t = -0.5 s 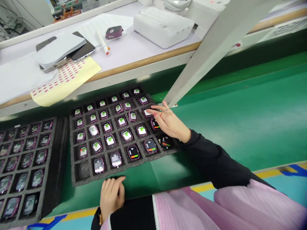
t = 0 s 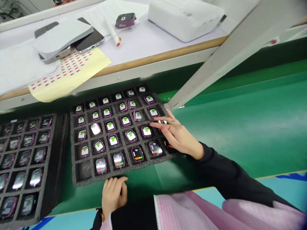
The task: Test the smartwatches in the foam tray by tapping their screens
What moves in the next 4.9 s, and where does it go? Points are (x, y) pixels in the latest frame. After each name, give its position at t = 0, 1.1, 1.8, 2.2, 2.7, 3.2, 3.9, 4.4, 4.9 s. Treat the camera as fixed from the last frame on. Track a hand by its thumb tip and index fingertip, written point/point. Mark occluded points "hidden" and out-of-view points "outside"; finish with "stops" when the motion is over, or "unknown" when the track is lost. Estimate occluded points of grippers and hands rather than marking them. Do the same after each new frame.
right hand: (162, 127)/(150, 126) (157, 136)/(145, 134) (146, 121)/(135, 116) (145, 120)/(135, 117) (143, 119)/(134, 118) (130, 127)/(122, 125) (136, 142)/(126, 139) (132, 142)/(121, 139) (115, 151)/(107, 150)

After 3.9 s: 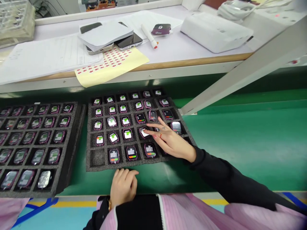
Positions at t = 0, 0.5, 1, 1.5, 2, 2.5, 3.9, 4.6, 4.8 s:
left hand: (131, 174)/(137, 174) (131, 174)/(137, 174) (131, 175)/(137, 176) (110, 177)/(115, 175) (104, 175)/(109, 168) (105, 175)/(108, 167) (106, 173)/(107, 161) stops
right hand: (153, 135)/(142, 132) (150, 135)/(139, 131) (132, 141)/(123, 140) (132, 131)/(124, 127) (125, 126)/(120, 124) (132, 137)/(124, 130) (118, 143)/(107, 138) (106, 143)/(99, 141) (97, 147)/(93, 145)

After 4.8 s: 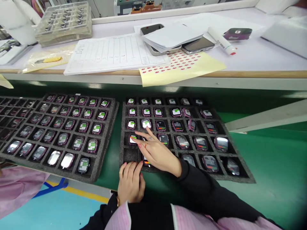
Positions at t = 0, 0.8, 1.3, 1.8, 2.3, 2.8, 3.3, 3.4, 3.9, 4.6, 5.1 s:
right hand: (139, 145)/(131, 142) (148, 130)/(142, 127) (138, 129)/(132, 126) (137, 119)/(130, 117) (131, 115)/(127, 114) (149, 113)/(142, 112) (156, 111)/(148, 110) (162, 111)/(153, 110) (162, 114)/(155, 112) (177, 113)/(170, 114) (195, 110)/(183, 111)

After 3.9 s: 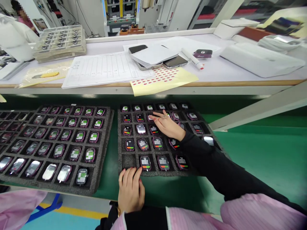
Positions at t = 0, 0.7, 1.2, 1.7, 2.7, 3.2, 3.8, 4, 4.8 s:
dark grey foam tray of smartwatches: (163, 132) (163, 132) (163, 132) (163, 132) (160, 149) stops
left hand: (138, 179)/(141, 168) (138, 179)/(141, 168) (138, 178)/(141, 168) (137, 178)/(141, 168) (118, 186)/(124, 187) (113, 179)/(110, 170) (115, 180)/(111, 171) (115, 181)/(112, 171) (115, 182)/(116, 173)
right hand: (155, 119)/(148, 118) (168, 118)/(162, 119) (182, 115)/(173, 115) (186, 114)/(176, 115) (223, 146)/(212, 144) (209, 134)/(196, 131) (201, 120)/(189, 119) (198, 119)/(187, 118) (185, 119)/(174, 119)

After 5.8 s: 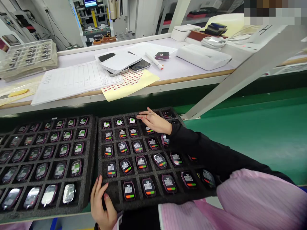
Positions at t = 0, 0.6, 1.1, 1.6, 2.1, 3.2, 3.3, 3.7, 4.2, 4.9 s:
left hand: (105, 195)/(107, 184) (105, 195)/(108, 185) (104, 197)/(107, 186) (104, 197)/(108, 186) (104, 198)/(108, 187) (104, 198)/(107, 186) (104, 197)/(107, 187) (104, 198)/(108, 187) (103, 193)/(104, 181) (112, 166)/(107, 152)
right hand: (142, 118)/(136, 119) (132, 121)/(127, 123) (120, 125)/(116, 127) (112, 125)/(109, 127) (105, 127)/(102, 129) (112, 143)/(108, 142) (113, 142)/(109, 142) (127, 134)/(122, 134) (131, 140)/(123, 137) (141, 142)/(132, 135)

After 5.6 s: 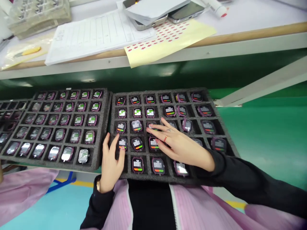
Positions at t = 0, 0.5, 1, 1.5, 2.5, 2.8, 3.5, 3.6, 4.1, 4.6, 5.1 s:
dark grey foam tray of smartwatches: (162, 129) (162, 129) (162, 129) (163, 115) (161, 112) stops
left hand: (121, 148)/(118, 135) (122, 157)/(125, 147) (125, 160)/(125, 150) (130, 147)/(130, 137) (142, 158)/(146, 151) (147, 159)/(154, 153) (151, 159)/(159, 156) (151, 159)/(160, 156) (155, 159)/(162, 154) (156, 158)/(159, 148) (155, 158)/(159, 150)
right hand: (157, 140)/(144, 128) (151, 158)/(142, 147) (180, 165)/(170, 155) (181, 152)/(172, 145) (175, 151)/(169, 140) (163, 140)/(155, 127) (208, 161)/(198, 148) (207, 161)/(198, 149) (203, 163)/(196, 153) (198, 160)/(191, 153) (199, 160)/(193, 153)

